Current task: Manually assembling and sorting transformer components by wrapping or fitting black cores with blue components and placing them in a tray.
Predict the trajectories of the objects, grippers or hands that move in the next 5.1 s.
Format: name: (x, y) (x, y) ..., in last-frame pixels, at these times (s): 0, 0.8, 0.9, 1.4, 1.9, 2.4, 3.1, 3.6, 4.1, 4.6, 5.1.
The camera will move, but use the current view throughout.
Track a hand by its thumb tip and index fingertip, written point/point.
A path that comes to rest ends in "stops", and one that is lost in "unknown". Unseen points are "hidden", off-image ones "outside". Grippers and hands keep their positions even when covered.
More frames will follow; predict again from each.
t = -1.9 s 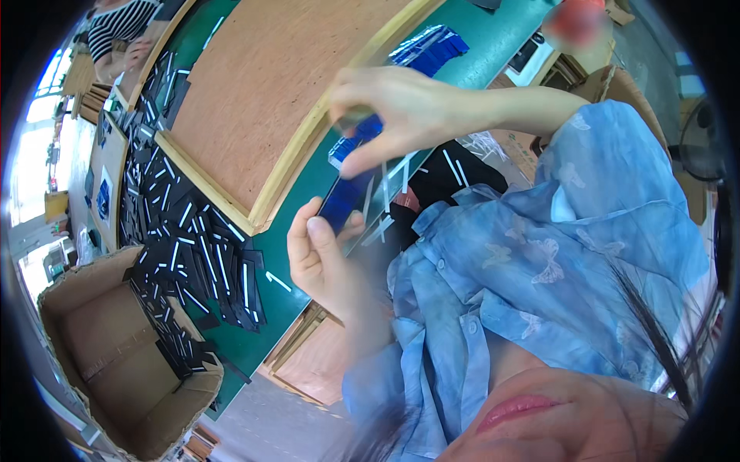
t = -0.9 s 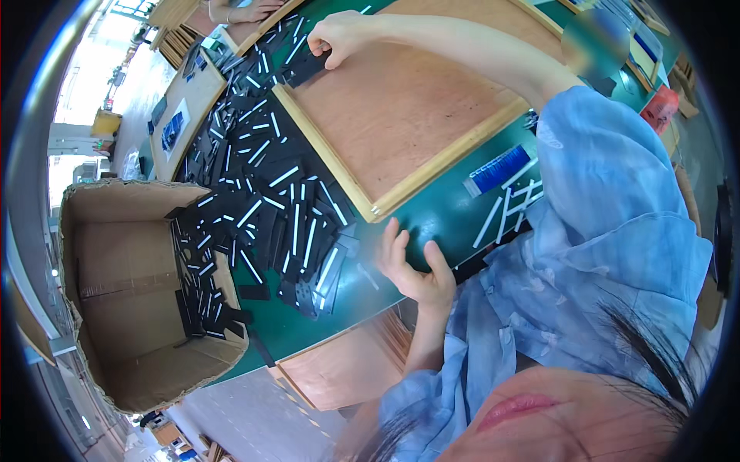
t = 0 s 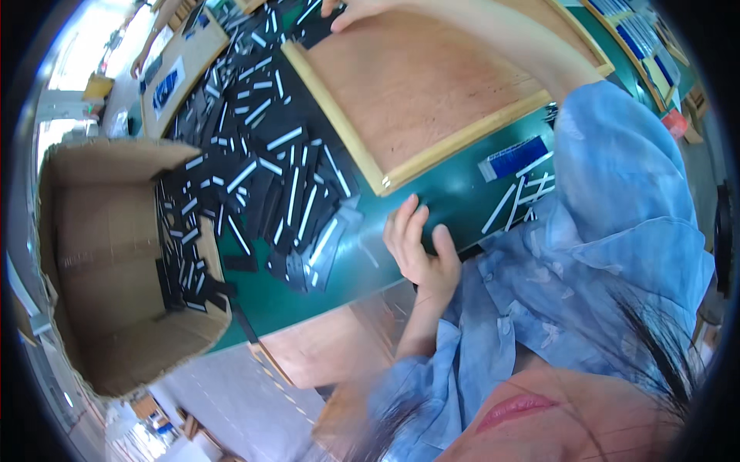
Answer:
black adhesive card: hidden (444, 204) (459, 206) (454, 196) (416, 207) (526, 214) (517, 222) (518, 221) (511, 225) (437, 198) (488, 185)
blue foil strip: (513, 158) (513, 158) (513, 158) (513, 158) (513, 158) (509, 160) (502, 164) (499, 165) (510, 161) (516, 158) (528, 202)
small metal blade tool: hidden (500, 152) (516, 157) (544, 157) (562, 157) (540, 158) (522, 171) (517, 175) (552, 154) (559, 164) (583, 202)
left hand: (436, 225)/(424, 207) (415, 220)/(402, 214) (426, 217)/(415, 209) (415, 206)/(425, 191) (386, 229)/(393, 208) (514, 200)/(514, 197) (499, 217)/(507, 209) (502, 208)/(505, 206) (480, 213)/(488, 207) (405, 223)/(403, 199) (413, 204)/(451, 177)
right hand: (337, 26)/(333, 15) (480, 181)/(472, 153) (497, 184)/(492, 159) (528, 227)/(522, 220) (547, 166)/(543, 146) (530, 167)/(523, 146) (517, 176)/(513, 156) (520, 179)/(507, 160) (540, 161)/(532, 140) (546, 161)/(540, 142) (560, 189)/(563, 179)

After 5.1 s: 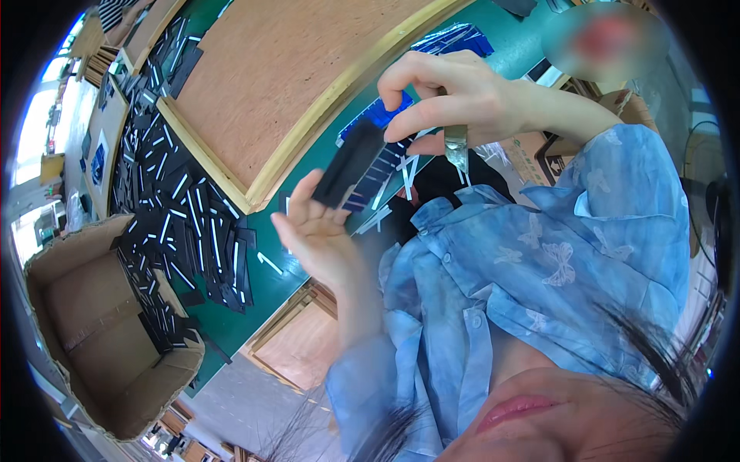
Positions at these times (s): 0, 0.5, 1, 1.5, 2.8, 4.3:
black adhesive card: (348, 165) (358, 155) (364, 153) (369, 152) (382, 169) (370, 177)
left hand: (267, 218)/(308, 173) (273, 220)/(328, 168) (283, 213)/(331, 168) (287, 213)/(334, 168) (321, 194)/(332, 174) (313, 197)/(326, 178)

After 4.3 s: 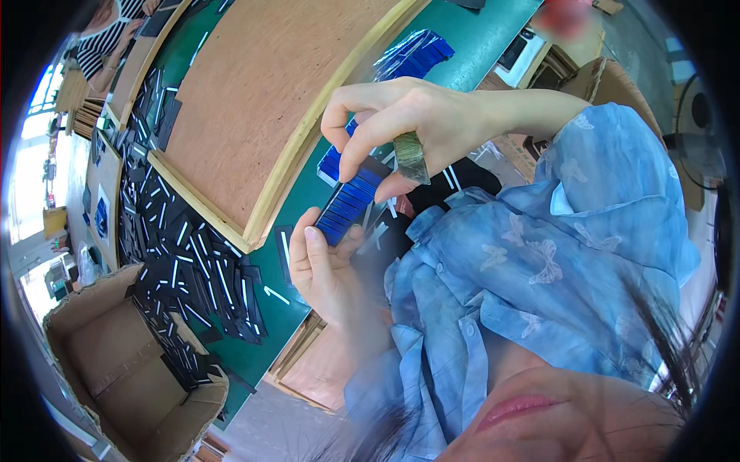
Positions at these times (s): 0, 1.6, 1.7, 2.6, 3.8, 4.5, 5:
black adhesive card: (350, 202) (325, 202) (326, 200) (167, 132) stops
black adhesive card: hidden hidden hidden (274, 267) (292, 261) (310, 234) (299, 225)
blue foil strip: (349, 204) (322, 203) (323, 202) hidden hidden hidden hidden
blue foil strip: (333, 162) (333, 162) (333, 162) (333, 162) hidden hidden (351, 145)
small metal blade tool: hidden (355, 118) (356, 117) hidden (301, 172) (357, 128) (390, 104)
left hand: (301, 230)/(312, 208) (323, 208)/(279, 204) (325, 207)/(276, 204) (329, 233)/(297, 238) (297, 263)/(287, 265) (284, 237)/(293, 215) (269, 262)/(269, 240)

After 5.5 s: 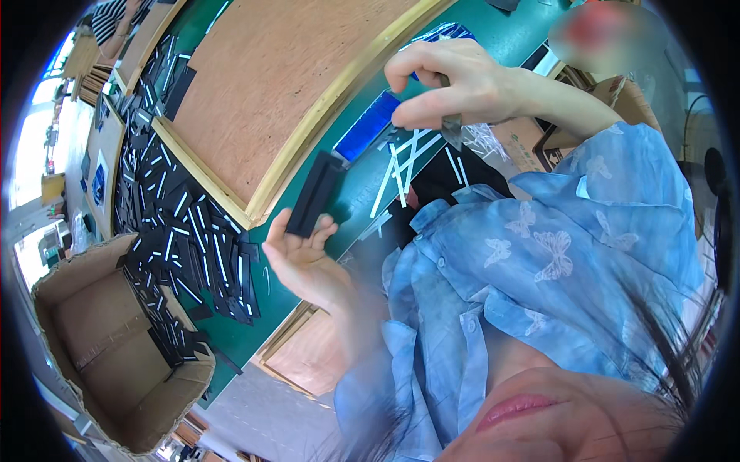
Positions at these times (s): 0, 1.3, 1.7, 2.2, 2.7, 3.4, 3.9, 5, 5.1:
black adhesive card: (316, 194) (370, 179) (368, 180) (367, 183) (350, 176) (177, 100) (177, 104) (179, 93) (179, 93)
black adhesive card: hidden hidden hidden hidden hidden hidden hidden (223, 261) (258, 245)
blue foil strip: (368, 127) (366, 181) (364, 182) (361, 191) (349, 176) hidden hidden hidden hidden
small metal blade tool: (451, 127) (435, 139) (435, 141) (365, 124) (406, 88) hidden hidden (283, 174) (269, 191)
left hand: (262, 248)/(283, 212) (315, 202)/(325, 182) (311, 201)/(323, 182) (325, 204)/(331, 185) (300, 205)/(304, 196) (320, 222)/(283, 212) (320, 220)/(285, 210) (236, 275)/(224, 275) (261, 259)/(246, 252)
right hand: (423, 120)/(403, 116) (411, 172)/(390, 147) (410, 175)/(389, 150) (357, 155)/(361, 119) (362, 127)/(359, 121) (195, 89)/(185, 80) (195, 91)/(187, 82) (283, 212)/(268, 185) (266, 236)/(260, 202)

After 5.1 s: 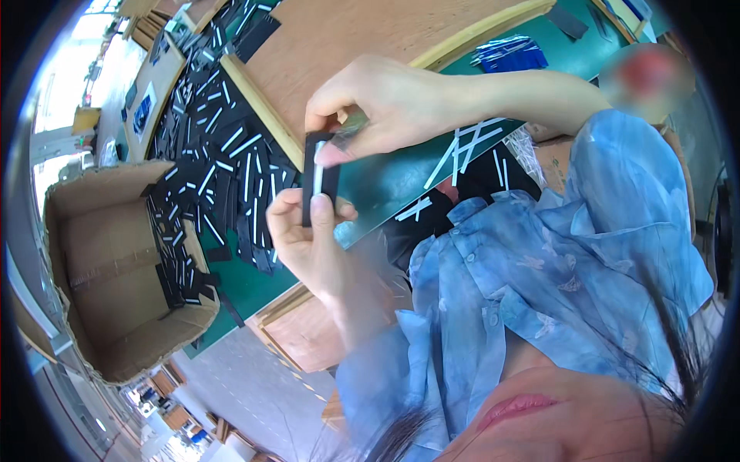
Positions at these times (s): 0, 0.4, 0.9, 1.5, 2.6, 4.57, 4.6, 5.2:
black adhesive card: (319, 179) (376, 169) (365, 156) (367, 160) (425, 133) (449, 136) (449, 136) (409, 145)
blue foil strip: (433, 108) (433, 108) (433, 108) (447, 102) (455, 144) (448, 137) (448, 137) (408, 144)
small metal blade tool: (349, 128) (400, 110) (450, 97) (492, 88) (527, 134) (482, 86) (480, 86) (486, 70)
left hand: (316, 196)/(301, 187) (347, 167)/(356, 145) (331, 177)/(331, 161) (319, 191)/(336, 166) (338, 164)/(388, 139) (397, 154)/(403, 142) (399, 155)/(404, 142) (362, 155)/(363, 149)
right hand: (336, 168)/(335, 138) (385, 152)/(377, 132) (482, 185)/(472, 176) (479, 102)/(464, 80) (495, 144)/(484, 121) (462, 122)/(448, 86) (460, 120)/(447, 86) (446, 109)/(439, 98)

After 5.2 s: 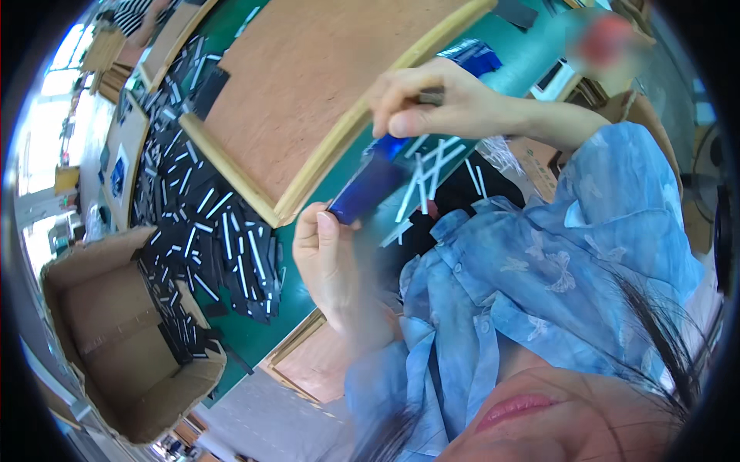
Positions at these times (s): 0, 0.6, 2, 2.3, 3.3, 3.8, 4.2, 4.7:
black adhesive card: (368, 188) (209, 105) (208, 97) stops
black adhesive card: hidden hidden (240, 281) (216, 293) (357, 217) (327, 211) (332, 208) (368, 180)
blue foil strip: (390, 146) (390, 146) (390, 146) (390, 146) (390, 146) (390, 146) (394, 137) (396, 185)
small metal blade tool: (429, 97) hidden (325, 155) (339, 214) (419, 147) (448, 125) (439, 109) (459, 149)
left hand: (324, 209)/(326, 200) (336, 227)/(302, 214) (244, 282)/(241, 289) (231, 296)/(229, 289) (339, 217)/(343, 195) (302, 244)/(300, 228) (300, 245)/(308, 223) (301, 229)/(336, 193)
right hand: (393, 152)/(386, 138) (225, 96)/(216, 87) (315, 183)/(305, 178) (330, 236)/(324, 219) (376, 200)/(362, 194) (439, 138)/(423, 128) (432, 126)/(412, 108) (434, 153)/(416, 147)

